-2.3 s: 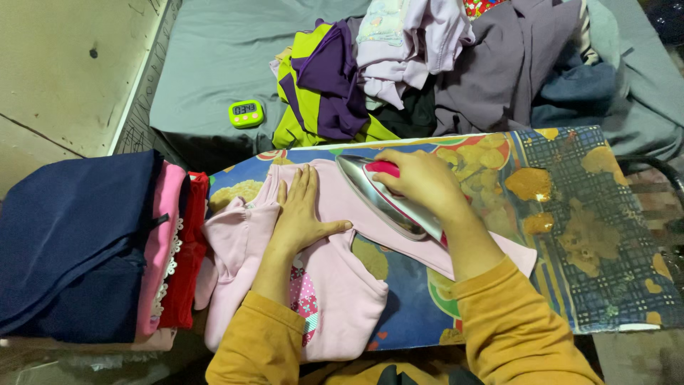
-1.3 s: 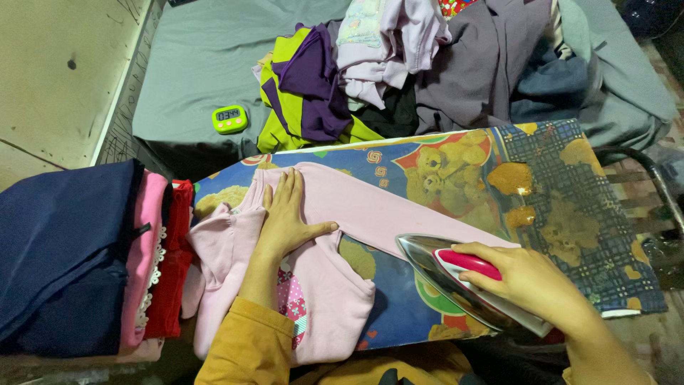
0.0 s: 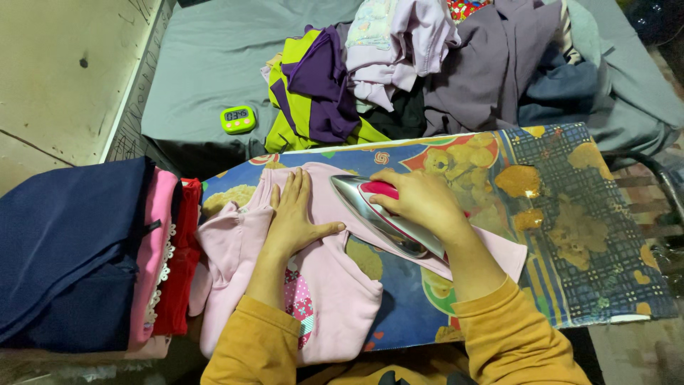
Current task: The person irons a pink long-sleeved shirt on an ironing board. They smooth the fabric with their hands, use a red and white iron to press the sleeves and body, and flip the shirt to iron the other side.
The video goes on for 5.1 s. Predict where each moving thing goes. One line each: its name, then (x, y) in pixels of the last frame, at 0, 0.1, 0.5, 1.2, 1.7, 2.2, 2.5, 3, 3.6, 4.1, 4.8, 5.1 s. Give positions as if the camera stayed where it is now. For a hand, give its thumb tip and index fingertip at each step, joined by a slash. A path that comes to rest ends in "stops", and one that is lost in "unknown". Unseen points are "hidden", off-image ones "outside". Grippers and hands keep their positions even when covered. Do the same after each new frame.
red and white iron: (387, 217) (387, 216) (366, 194) (442, 243) (484, 250) (440, 228) (393, 209) (354, 193) (410, 241) (511, 289) (394, 221) (384, 225)
left hand: (343, 231)/(302, 171) (343, 229)/(302, 171) (343, 230)/(304, 171) (342, 228)/(306, 168) (341, 227)/(304, 168) (341, 228)/(303, 168) (341, 228)/(301, 168) (340, 228)/(299, 170) (329, 206)/(306, 170) (335, 212)/(310, 170) (342, 233)/(304, 168) (341, 236)/(304, 168)
right hand: (372, 201)/(375, 179) (371, 201)/(374, 179) (346, 175)/(355, 159) (432, 227)/(432, 206) (475, 236)/(477, 210) (430, 217)/(428, 192) (380, 200)/(377, 179) (336, 178)/(340, 157) (396, 233)/(388, 211) (500, 276)/(500, 245) (382, 208)/(383, 186) (370, 213)/(367, 192)

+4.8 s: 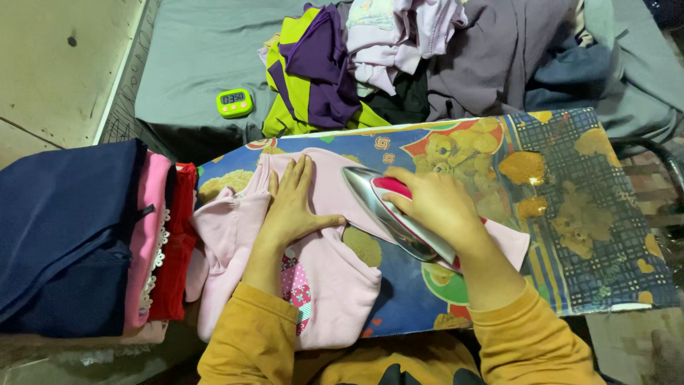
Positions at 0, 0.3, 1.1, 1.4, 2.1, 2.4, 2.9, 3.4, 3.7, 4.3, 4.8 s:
red and white iron: (398, 214) (387, 217) (387, 223) (424, 256) (392, 209) (393, 207) (392, 215) (382, 200) (376, 202) (361, 185) (362, 197)
right hand: (385, 200)/(387, 177) (373, 205)/(370, 183) (371, 208)/(373, 187) (409, 249)/(407, 221) (380, 194)/(384, 170) (382, 194)/(387, 168) (378, 203)/(379, 182) (365, 183)/(372, 162) (363, 196)/(365, 174) (343, 168)/(355, 151) (346, 182)/(352, 162)

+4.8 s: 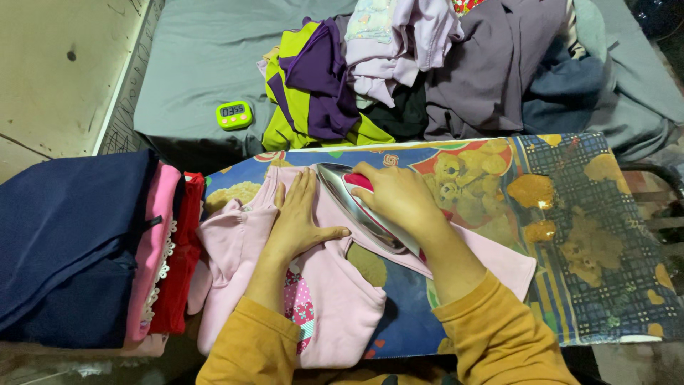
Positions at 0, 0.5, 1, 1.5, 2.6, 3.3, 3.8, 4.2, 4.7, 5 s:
red and white iron: (368, 207) (500, 285) (449, 267) (381, 208) (386, 220) (490, 298) (383, 228) (360, 196) (412, 249) (445, 236)
left hand: (347, 237)/(310, 171) (345, 237)/(316, 172) (345, 237)/(313, 171) (343, 237)/(311, 171) (342, 236)/(313, 173) (342, 238)/(313, 173) (323, 205)/(307, 167) (324, 205)/(300, 165) (341, 218)/(319, 176) (345, 222)/(323, 178)
right hand: (352, 193)/(357, 173) (491, 268)/(496, 244) (444, 268)/(430, 236) (368, 198)/(371, 170) (376, 214)/(374, 194) (481, 293)/(473, 259) (371, 217)/(374, 193) (345, 180)/(354, 161) (401, 239)/(397, 215) (434, 221)/(436, 199)

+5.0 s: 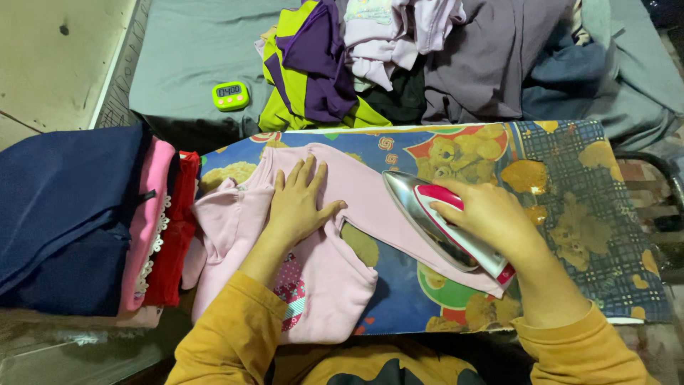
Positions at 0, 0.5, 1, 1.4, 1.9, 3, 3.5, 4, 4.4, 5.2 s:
red and white iron: (444, 222) (484, 253) (476, 285) (400, 226) (354, 182) (467, 264) (563, 201) (638, 139) (627, 170) (618, 169)
left hand: (344, 207)/(323, 162) (346, 212)/(323, 160) (344, 213)/(319, 161) (348, 216)/(311, 159) (347, 217)/(310, 160) (346, 215)/(323, 163) (349, 215)/(326, 161) (347, 217)/(326, 163) (346, 215)/(324, 161) (291, 211)/(269, 163)
right hand: (433, 208)/(437, 185) (477, 240)/(480, 216) (467, 278)/(464, 242) (388, 212)/(390, 185) (336, 161)/(354, 147) (455, 254)/(456, 223) (557, 197)/(586, 156) (649, 156)/(682, 151) (619, 196)/(670, 194) (487, 253)/(498, 226)

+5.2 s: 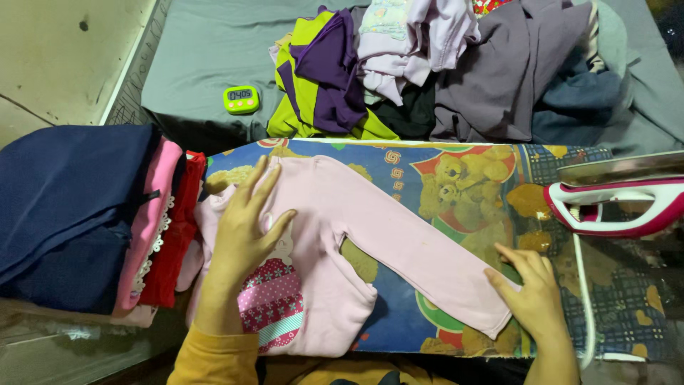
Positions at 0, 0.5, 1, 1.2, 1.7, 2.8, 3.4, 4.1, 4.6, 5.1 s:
pink long-sleeved shirt: (310, 252) (315, 257) (362, 295) (374, 296) (394, 261) (406, 269) (417, 282) (458, 294) stops
left hand: (294, 217)/(276, 168) (266, 228)/(254, 187) (274, 242)/(274, 221) (284, 215)/(288, 205) (335, 149)/(332, 135) (422, 248)/(426, 208) (398, 270)/(410, 258) (347, 213)/(343, 179) (361, 207)/(345, 167) (355, 200)/(347, 164)
right hand: (489, 273)/(502, 246) (525, 269)/(535, 258) (626, 298)/(640, 298) (631, 308)/(648, 307) (648, 330)/(668, 323) (500, 347)/(492, 299) (423, 228)/(430, 197) (470, 246)/(491, 211) (418, 225)/(411, 195) (426, 225)/(426, 204)

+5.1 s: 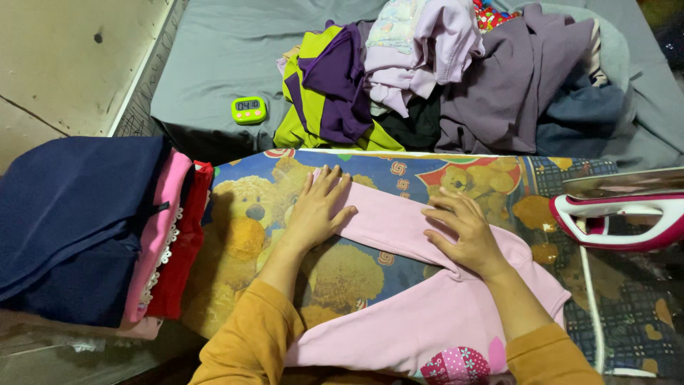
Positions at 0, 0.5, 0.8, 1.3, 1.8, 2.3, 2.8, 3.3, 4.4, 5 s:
red and white iron: (622, 210) (622, 210) (622, 210) (622, 210) (622, 210) (622, 210) (622, 210) (647, 205) (377, 213) (354, 200)
left hand: (355, 211)/(347, 175) (352, 207)/(343, 178) (353, 208)/(344, 177) (362, 222)/(343, 173) (363, 222)/(344, 173) (361, 223)/(343, 174) (360, 221)/(339, 172) (336, 199)/(326, 162) (306, 185)/(291, 154) (289, 171)/(306, 164)
right hand: (426, 236)/(426, 214) (444, 267)/(438, 249) (458, 282)/(443, 259) (417, 256)/(406, 221) (423, 251)/(416, 215) (407, 270)/(395, 227) (463, 218)/(474, 190) (661, 218)/outside (380, 204)/(390, 176) (351, 190)/(359, 168)

